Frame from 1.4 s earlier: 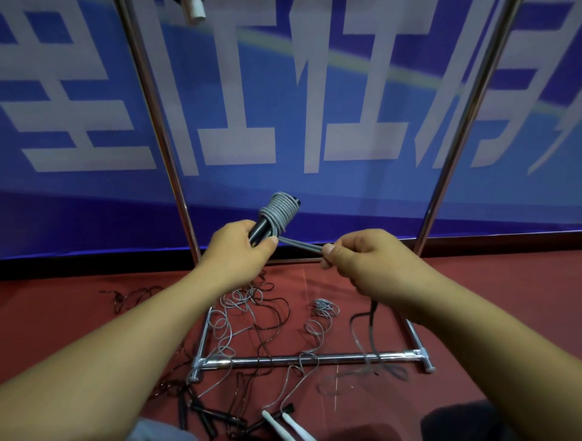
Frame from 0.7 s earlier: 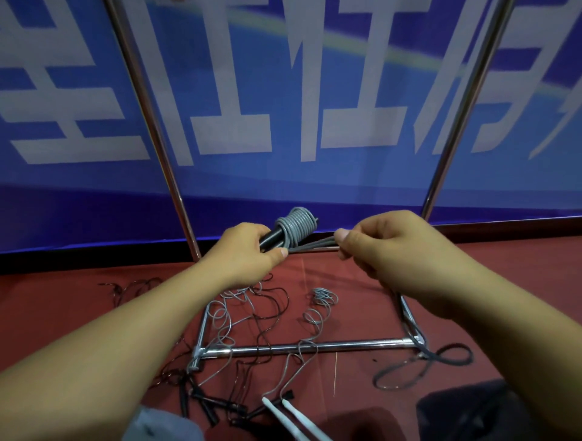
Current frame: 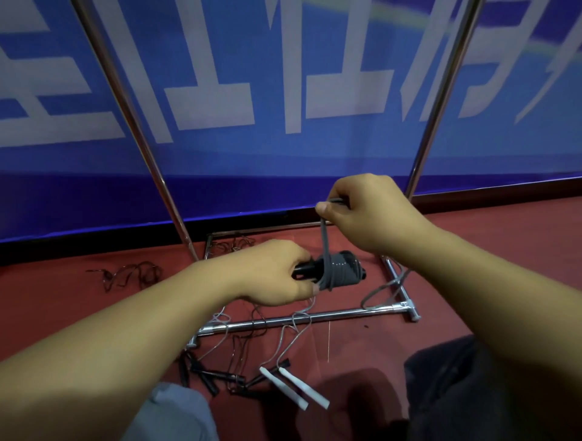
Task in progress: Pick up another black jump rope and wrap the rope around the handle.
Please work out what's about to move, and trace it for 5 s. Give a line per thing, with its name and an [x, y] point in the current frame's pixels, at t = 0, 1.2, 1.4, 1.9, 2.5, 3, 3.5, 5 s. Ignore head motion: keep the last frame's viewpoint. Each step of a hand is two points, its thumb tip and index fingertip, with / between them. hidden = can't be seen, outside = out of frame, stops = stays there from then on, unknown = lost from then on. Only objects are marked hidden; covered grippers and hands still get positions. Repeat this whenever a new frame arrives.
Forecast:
black-handled jump rope with gray cord: [327, 270] [300, 165] [279, 158] [258, 155] [250, 160] [250, 164] [271, 186] [327, 293]
left hand: [320, 286]/[301, 284] [298, 197]/[301, 206] [281, 181]/[285, 193] [266, 172]/[268, 184] [254, 181]/[256, 187] [251, 185]/[255, 190] [265, 208]/[258, 210] [316, 307]/[313, 301]
right hand: [316, 201]/[337, 214] [313, 180]/[329, 207] [312, 168]/[318, 206] [302, 187]/[311, 202] [298, 195]/[305, 209] [281, 211]/[292, 220] [285, 213]/[303, 223] [303, 244]/[312, 231]

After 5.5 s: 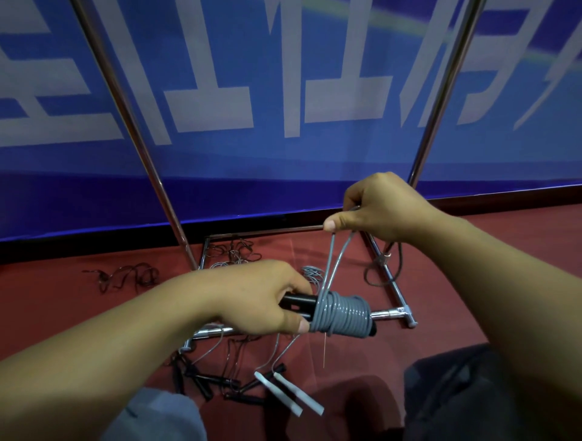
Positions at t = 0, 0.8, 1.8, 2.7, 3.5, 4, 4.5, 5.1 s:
black-handled jump rope with gray cord: [329, 312] [359, 261] [257, 165] [271, 196] [306, 248] [338, 273] [335, 192] [294, 186]
left hand: [310, 323]/[304, 321] [334, 283]/[346, 271] [257, 180]/[258, 190] [266, 210]/[248, 221] [299, 257]/[295, 253] [318, 286]/[305, 283] [309, 221]/[318, 227] [287, 199]/[287, 221]
right hand: [320, 225]/[354, 221] [317, 201]/[340, 217] [291, 210]/[310, 227] [303, 245]/[322, 250] [309, 227]/[309, 228] [320, 235]/[321, 237] [331, 213]/[347, 213] [304, 243]/[309, 240]

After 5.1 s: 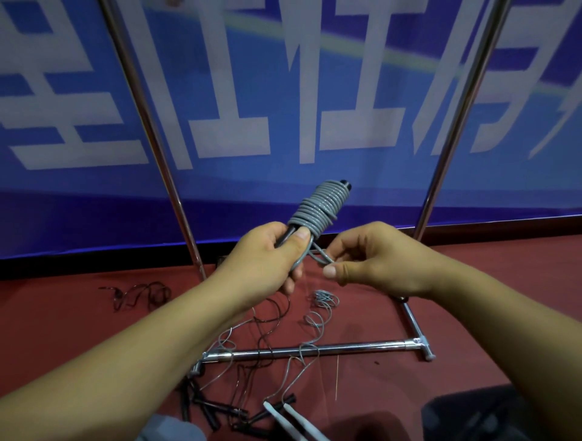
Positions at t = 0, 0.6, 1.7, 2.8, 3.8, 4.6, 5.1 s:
black-handled jump rope with gray cord: [313, 216] [300, 217] [311, 271] [353, 326] [364, 227] [299, 193] [306, 212]
left hand: [306, 228]/[305, 249] [287, 226]/[278, 239] [297, 272]/[282, 273] [327, 317]/[327, 321] [324, 245]/[332, 250] [276, 212]/[285, 214] [279, 219]/[285, 230]
right hand: [322, 272]/[327, 269] [315, 278]/[333, 291] [328, 243]/[329, 245] [322, 250]/[324, 252] [334, 219]/[343, 222] [303, 241]/[308, 255] [299, 250]/[318, 272]

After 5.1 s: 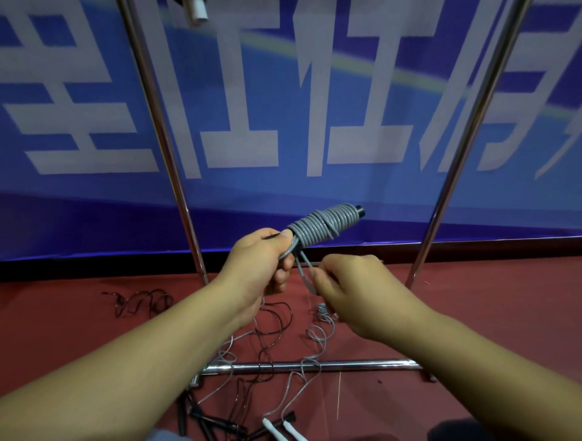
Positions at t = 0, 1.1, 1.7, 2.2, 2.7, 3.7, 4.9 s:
black-handled jump rope with gray cord: [316, 227] [306, 272] [313, 275] [321, 293] [315, 273] [298, 284] [291, 280]
left hand: [289, 233]/[295, 244] [301, 265]/[295, 274] [303, 274]/[297, 276] [315, 262]/[308, 276] [314, 240]/[321, 233] [315, 234]/[314, 260] [316, 230]/[315, 259]
right hand: [309, 265]/[327, 288] [313, 278]/[313, 268] [319, 271]/[305, 254] [320, 266]/[317, 258] [327, 239]/[329, 235] [316, 239]/[315, 236] [323, 220]/[309, 243]

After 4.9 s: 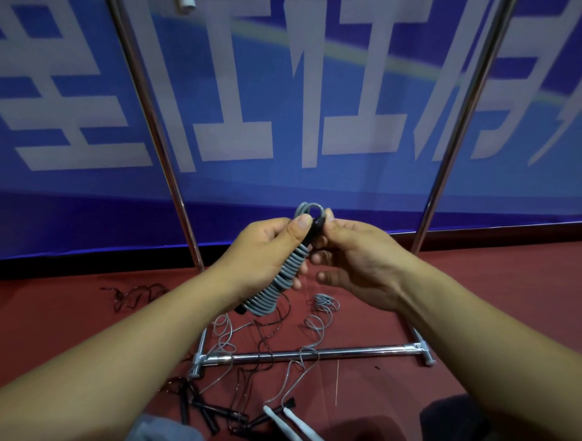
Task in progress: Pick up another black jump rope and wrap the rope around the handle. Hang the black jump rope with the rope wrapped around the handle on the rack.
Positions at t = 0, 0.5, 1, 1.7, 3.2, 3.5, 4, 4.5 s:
black-handled jump rope with gray cord: [286, 269] [289, 249] [288, 237] [286, 165] [302, 18] outside stops
left hand: [309, 219]/[310, 248] [310, 250]/[298, 254] [315, 234]/[300, 239] [316, 99]/[291, 153] outside [296, 143]/[300, 163] [308, 320]/[310, 337] outside
right hand: [316, 209]/[303, 232] [316, 222]/[309, 245] [334, 210]/[334, 231] [331, 74]/[329, 92] outside [345, 133]/[345, 140] [335, 329]/[344, 342] outside

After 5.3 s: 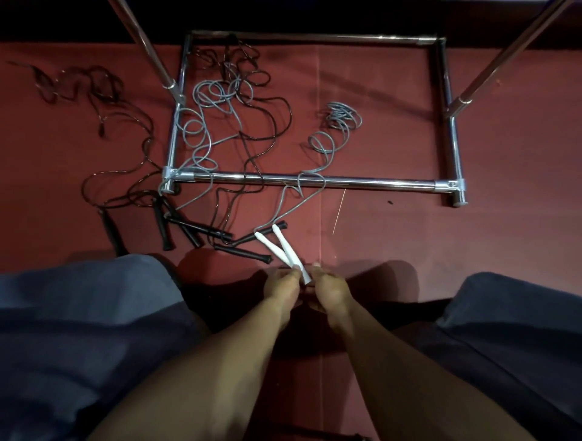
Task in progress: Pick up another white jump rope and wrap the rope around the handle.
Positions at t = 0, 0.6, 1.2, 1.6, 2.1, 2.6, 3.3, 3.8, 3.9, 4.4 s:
white-handled jump rope with gray cord: [284, 253] [283, 249] [298, 244] [447, 98] hidden hidden hidden hidden hidden hidden
left hand: [297, 265]/[304, 272] [297, 256]/[300, 264] [296, 258]/[297, 257] [384, 156]/[380, 163] unknown
right hand: [312, 265]/[302, 277] [312, 258]/[299, 273] [318, 247]/[312, 255] outside unknown

